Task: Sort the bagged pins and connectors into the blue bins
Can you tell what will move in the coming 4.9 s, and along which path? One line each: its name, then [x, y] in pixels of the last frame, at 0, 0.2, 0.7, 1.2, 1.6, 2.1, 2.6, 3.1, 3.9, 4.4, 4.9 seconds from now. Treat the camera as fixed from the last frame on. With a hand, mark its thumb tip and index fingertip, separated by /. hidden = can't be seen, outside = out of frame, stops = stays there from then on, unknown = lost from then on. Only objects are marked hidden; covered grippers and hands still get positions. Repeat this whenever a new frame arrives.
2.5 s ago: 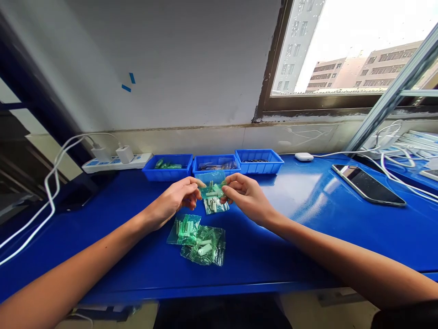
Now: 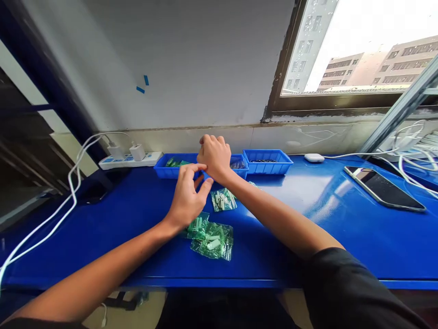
small green bag of connectors: hidden hidden [238, 193] [250, 198] [251, 191] [233, 186] [225, 189] [224, 187] [229, 178] [226, 189] [227, 187]
bright green bag of pins: hidden hidden [227, 196] [229, 205] stops
left hand: [212, 180]/[209, 169] [235, 212]/[238, 201] [222, 211]/[223, 192] [210, 203]/[213, 188] [210, 203]/[214, 187] [220, 198]/[222, 189] [221, 191]/[216, 194] [218, 188]/[214, 187] [220, 192]/[227, 191] [220, 185]/[219, 191] [215, 191]/[219, 194]
right hand: [203, 147]/[200, 144] [213, 148]/[208, 146] [233, 201]/[231, 187] [248, 220]/[232, 188] [253, 201]/[239, 183] [236, 188]/[235, 178] [236, 186]/[236, 185] [232, 189]/[233, 193] [235, 181]/[239, 183] [242, 192]/[232, 197] [231, 187]/[232, 191]

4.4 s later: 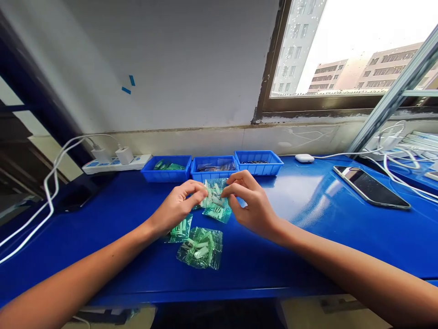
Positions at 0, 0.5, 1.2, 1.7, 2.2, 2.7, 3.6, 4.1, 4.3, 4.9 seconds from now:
small green bag of connectors: [215, 193] [215, 192] [168, 155] hidden hidden hidden hidden hidden hidden hidden
bright green bag of pins: [218, 212] [218, 212] [218, 212] [216, 207] [220, 192] [216, 196] [222, 210] hidden hidden hidden
green bag of long white connectors: [201, 249] [201, 249] [201, 249] [201, 249] [201, 249] [205, 242] [213, 196] [209, 203] [210, 204] [211, 207]
dark green bag of metal pins: hidden hidden hidden hidden hidden [209, 251] [208, 235] stops
left hand: [208, 189]/[208, 195] [204, 195]/[208, 199] [162, 157]/[158, 156] [188, 180]/[187, 165] [203, 200]/[206, 192] [203, 263]/[213, 231] [208, 195]/[204, 195] [203, 192]/[201, 195] [205, 192]/[202, 195] [206, 194]/[205, 194]
right hand: [231, 196]/[221, 202] [219, 192]/[221, 195] [219, 204]/[213, 201] [216, 214]/[215, 193] [227, 195]/[219, 184] [227, 196]/[218, 198] [221, 192]/[224, 202] [220, 201]/[221, 208] [219, 199]/[219, 201] [222, 197]/[220, 200]

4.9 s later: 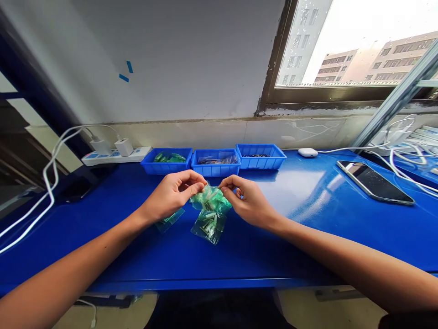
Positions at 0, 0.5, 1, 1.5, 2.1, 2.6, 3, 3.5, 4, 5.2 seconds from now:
green bag of long white connectors: [211, 199] [210, 199] [212, 202] [212, 205] [213, 205] [213, 208] [214, 211] [217, 212] [216, 209] [219, 206]
left hand: [207, 186]/[206, 187] [205, 184]/[208, 186] [210, 195]/[212, 195] [209, 196]/[208, 199] [207, 194]/[204, 199] [211, 199]/[209, 203] [212, 202]/[209, 206] [209, 203]/[207, 206] [211, 203]/[206, 207] [216, 198]/[214, 198]
right hand: [223, 189]/[220, 192] [221, 194]/[221, 188] [221, 196]/[218, 192] [215, 203]/[215, 199] [218, 194]/[221, 200] [216, 199]/[216, 203] [214, 202]/[215, 207] [214, 198]/[218, 203] [218, 199]/[218, 204] [223, 192]/[223, 194]

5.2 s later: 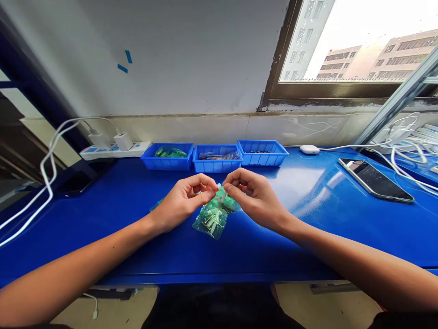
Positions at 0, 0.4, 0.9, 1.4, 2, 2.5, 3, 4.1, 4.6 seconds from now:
green bag of long white connectors: [222, 201] [220, 203] [218, 203] [215, 195] [218, 193] [218, 191] [217, 178] [214, 177] [177, 151]
left hand: [219, 194]/[217, 194] [219, 191]/[219, 196] [218, 191]/[220, 195] [214, 185]/[216, 184] [212, 182]/[210, 179] [210, 182]/[207, 185] [210, 184]/[209, 186] [207, 178]/[202, 182] [172, 150]/[169, 154]
right hand: [226, 187]/[226, 189] [221, 197]/[220, 191] [220, 193]/[228, 198] [220, 193]/[222, 185] [224, 184]/[224, 189] [227, 181]/[226, 184] [227, 182]/[227, 180] [230, 190]/[228, 193] [223, 192]/[219, 181]

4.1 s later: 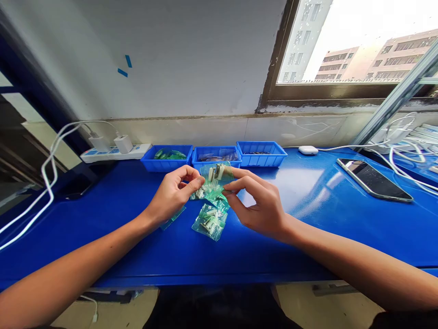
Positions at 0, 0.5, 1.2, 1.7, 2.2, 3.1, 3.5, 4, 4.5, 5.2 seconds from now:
bright green bag of pins: [219, 200] [219, 200] [219, 200] [219, 200] [218, 197] [220, 194] [221, 195] [228, 193] [227, 201] [227, 201]
translucent green bag of pin headers: hidden [201, 188] [201, 188] [201, 188] [201, 188] [201, 188] [201, 188] [206, 187] [217, 188] [216, 189]
green bag of long white connectors: [213, 178] [176, 154] [151, 150] [151, 150] hidden hidden hidden hidden hidden hidden
left hand: [206, 179]/[201, 184] [171, 153]/[168, 156] [148, 148]/[145, 151] [147, 144]/[146, 143] [163, 157]/[162, 152] [204, 188]/[205, 176] [205, 197]/[207, 173] [211, 190]/[213, 184] [210, 186]/[205, 192] [213, 186]/[209, 192]
right hand: [228, 191]/[226, 194] [222, 193]/[217, 183] [220, 197]/[216, 188] [218, 203]/[213, 195] [216, 214]/[213, 207] [224, 204]/[214, 186] [222, 202]/[220, 191] [216, 198]/[218, 195] [223, 187]/[227, 195] [221, 187]/[222, 193]

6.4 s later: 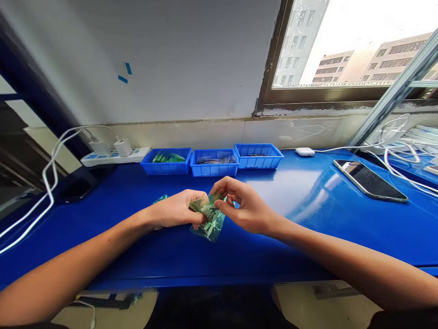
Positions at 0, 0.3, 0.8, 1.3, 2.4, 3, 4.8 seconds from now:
translucent green bag of pin headers: [207, 207] [210, 201] [210, 197] [209, 191] [214, 186] [212, 185] [213, 176]
left hand: [204, 224]/[209, 217] [210, 214]/[202, 210] [211, 202]/[211, 190] [205, 191]/[200, 192] [207, 191]/[205, 179] [206, 185]/[203, 186] [220, 228]/[213, 237]
right hand: [218, 204]/[214, 199] [221, 199]/[216, 195] [223, 201]/[215, 197] [222, 194]/[220, 194] [214, 195]/[216, 184] [213, 200]/[217, 173] [227, 179]/[227, 176]

